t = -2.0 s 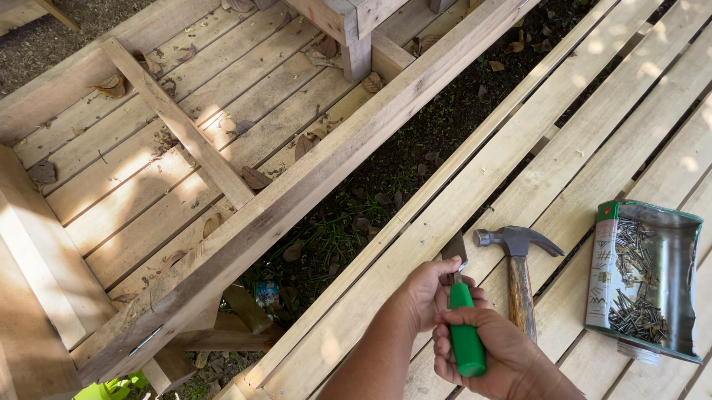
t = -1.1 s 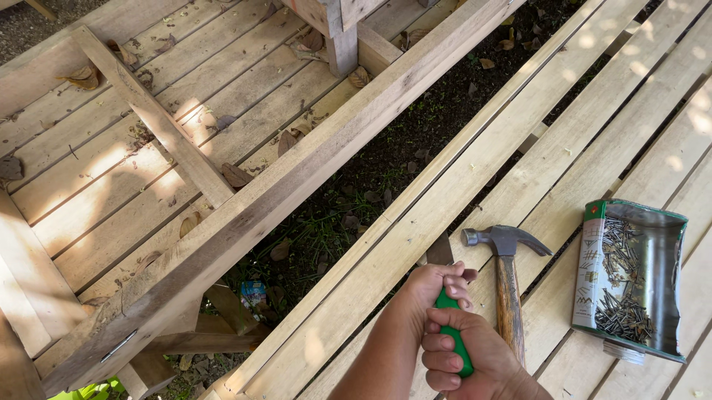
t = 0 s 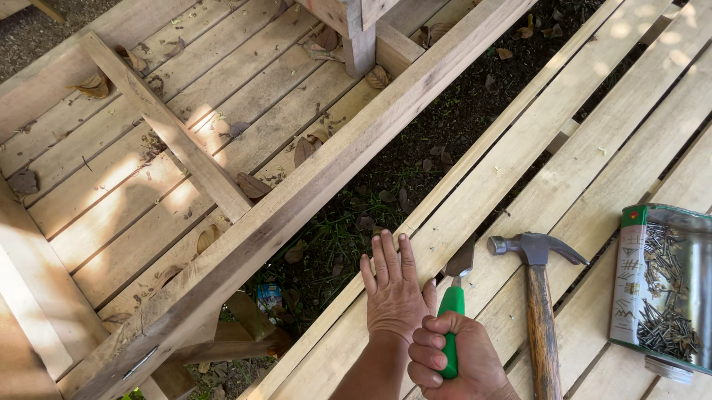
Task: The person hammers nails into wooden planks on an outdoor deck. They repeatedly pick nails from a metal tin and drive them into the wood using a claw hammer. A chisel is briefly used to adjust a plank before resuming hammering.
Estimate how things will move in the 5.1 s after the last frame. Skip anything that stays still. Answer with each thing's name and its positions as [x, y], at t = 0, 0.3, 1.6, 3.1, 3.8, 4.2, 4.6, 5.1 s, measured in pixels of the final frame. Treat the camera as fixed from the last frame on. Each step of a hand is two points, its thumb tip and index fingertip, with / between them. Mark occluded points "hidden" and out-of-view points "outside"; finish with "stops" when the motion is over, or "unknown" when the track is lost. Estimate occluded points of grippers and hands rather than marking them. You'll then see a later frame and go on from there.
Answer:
chisel with green handle: [454, 302] [449, 296] [473, 316] [602, 312] [637, 293] [655, 305] stops
claw hammer with wooden handle: [538, 298] [538, 298] [538, 298] [538, 298] [537, 309] [537, 310] [529, 310] [524, 309]
left hand: [433, 281]/[398, 236] [433, 282]/[399, 236] [430, 276]/[397, 230] [484, 300]/[485, 270] [523, 312]/[530, 279] [523, 302]/[506, 261] [508, 275]/[498, 262] [499, 263]/[486, 271]
right hand: [433, 323]/[443, 331] [424, 322]/[435, 327] [448, 315]/[452, 324] [568, 344]/[599, 346] [615, 330]/[637, 330] [506, 340]/[524, 326] [507, 344]/[518, 340] [488, 346]/[494, 337]

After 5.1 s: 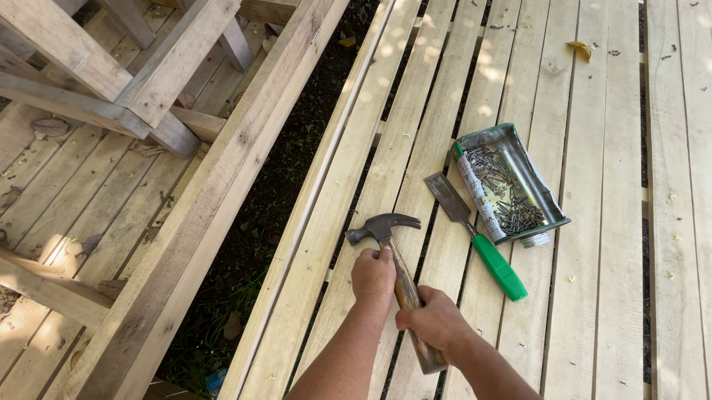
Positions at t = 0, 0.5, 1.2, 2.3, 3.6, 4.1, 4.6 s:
claw hammer with wooden handle: [402, 278] [443, 241] [645, 219] [690, 251] [701, 251] stops
cut-open metal tin of nails: [507, 186] [507, 186] [472, 181] [516, 158] [529, 128] stops
left hand: [388, 249]/[386, 260] [402, 213]/[411, 215] [490, 208]/[476, 188] [522, 187]/[523, 186] [512, 154]/[499, 133] [528, 139]/[526, 143] [525, 136]/[522, 139]
right hand: [399, 323]/[405, 312] [433, 295]/[438, 280] [609, 280]/[613, 271] [654, 295]/[668, 314] stops

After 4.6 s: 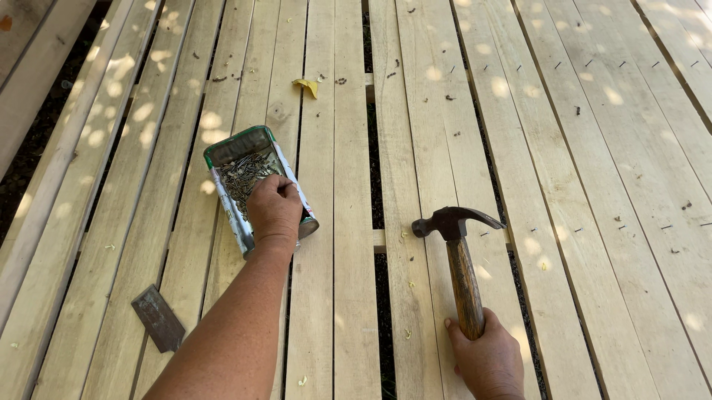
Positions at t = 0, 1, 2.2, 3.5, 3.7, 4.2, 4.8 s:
claw hammer with wooden handle: [462, 267] [472, 271] [480, 275] [499, 254] [479, 270] [470, 260] [487, 265]
small metal nail: hidden [399, 196] [442, 230] stops
left hand: [289, 184]/[289, 187] [396, 196]/[398, 194] [439, 233]/[439, 229] [426, 243]/[425, 240] [425, 248]/[425, 246] stops
right hand: [447, 321]/[467, 326] [462, 318]/[482, 332] [478, 332]/[493, 337] [484, 312]/[503, 324] [484, 322]/[502, 334] [478, 320]/[497, 331] [478, 319]/[492, 329]

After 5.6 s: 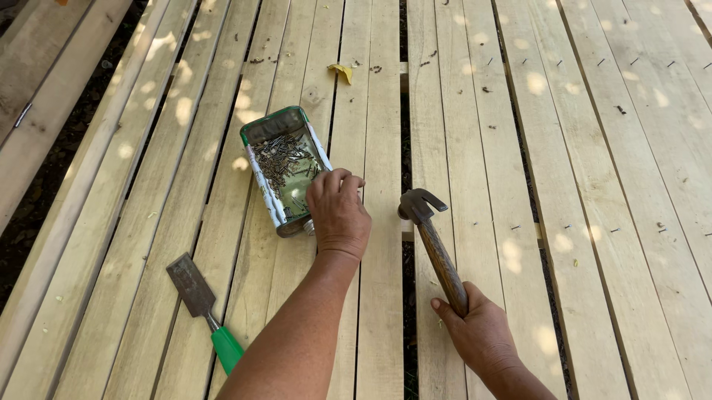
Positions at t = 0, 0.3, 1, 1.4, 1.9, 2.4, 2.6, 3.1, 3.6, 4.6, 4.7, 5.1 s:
claw hammer with wooden handle: [437, 250] [439, 252] [441, 251] [443, 252] [444, 250] [447, 247] [447, 247] [447, 246] [453, 262] [478, 267] stops
small metal nail: hidden hidden hidden hidden hidden hidden hidden hidden [368, 175] [429, 219] stops
left hand: [356, 196]/[359, 187] [329, 191]/[309, 173] [288, 188]/[290, 185] [288, 185]/[291, 177] [286, 179]/[289, 177] [286, 177]/[288, 173] [286, 181]/[288, 178] [292, 179]/[295, 179] [371, 173]/[373, 170] [430, 218]/[429, 219] [430, 218]/[428, 219] [433, 223]/[432, 221]
right hand: [434, 301]/[450, 314] [437, 298]/[453, 313] [441, 299]/[456, 314] [439, 297]/[456, 311] [439, 297]/[457, 307] [442, 296]/[459, 301] [441, 296]/[460, 302] [441, 296]/[460, 300] [453, 313]/[473, 325] [468, 316]/[481, 334] stops

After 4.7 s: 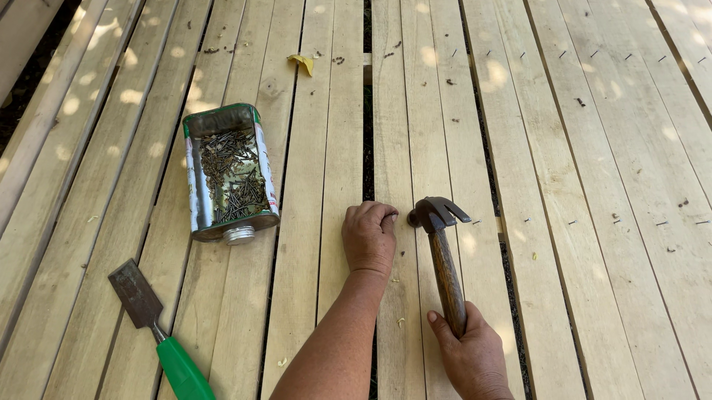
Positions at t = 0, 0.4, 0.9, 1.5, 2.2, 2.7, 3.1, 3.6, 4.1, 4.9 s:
claw hammer with wooden handle: [443, 263] [440, 263] [430, 252] [431, 256] [449, 249] [431, 250] [428, 247] [390, 254] stops
left hand: [395, 215]/[393, 215] [398, 219]/[397, 218] [395, 219]/[393, 218] [386, 233]/[385, 231] [386, 232]/[386, 231] [385, 235]/[386, 232] [386, 235]/[388, 232] [247, 196]/[239, 175] [266, 201]/[266, 200] [256, 179]/[258, 178]
right hand: [432, 312]/[446, 328] [432, 314]/[447, 329] [426, 308]/[445, 323] [428, 306]/[449, 321] [427, 301]/[442, 313] [423, 307]/[439, 323] [417, 302]/[431, 315] [389, 303]/[406, 318] [393, 303]/[412, 318] [392, 301]/[410, 312]

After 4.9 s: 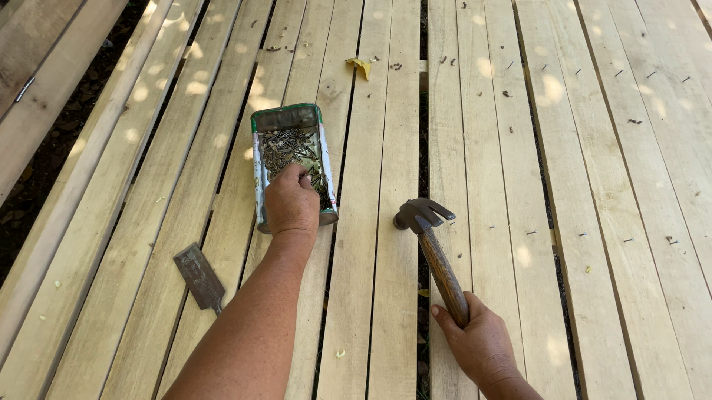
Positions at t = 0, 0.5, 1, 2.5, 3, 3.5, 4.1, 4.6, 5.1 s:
claw hammer with wooden handle: [435, 259] [438, 258] [439, 256] [445, 242] [453, 243] [449, 243] [448, 248] [444, 244] [436, 246]
small metal nail: hidden hidden hidden [375, 189] [384, 215] [392, 215] stops
left hand: [307, 176]/[309, 176] [300, 171]/[301, 165] [302, 176]/[307, 174] [378, 189]/[379, 190] [386, 215]/[385, 216] [394, 216]/[392, 217] [397, 218]/[395, 216] [396, 218]/[394, 218] [388, 229]/[388, 229]
right hand: [434, 306]/[450, 318] [434, 306]/[452, 321] [433, 305]/[452, 317] [439, 293]/[452, 298] [440, 288]/[454, 296] [440, 292]/[455, 298] [442, 301]/[456, 316] [437, 298]/[453, 312] [437, 297]/[455, 312]

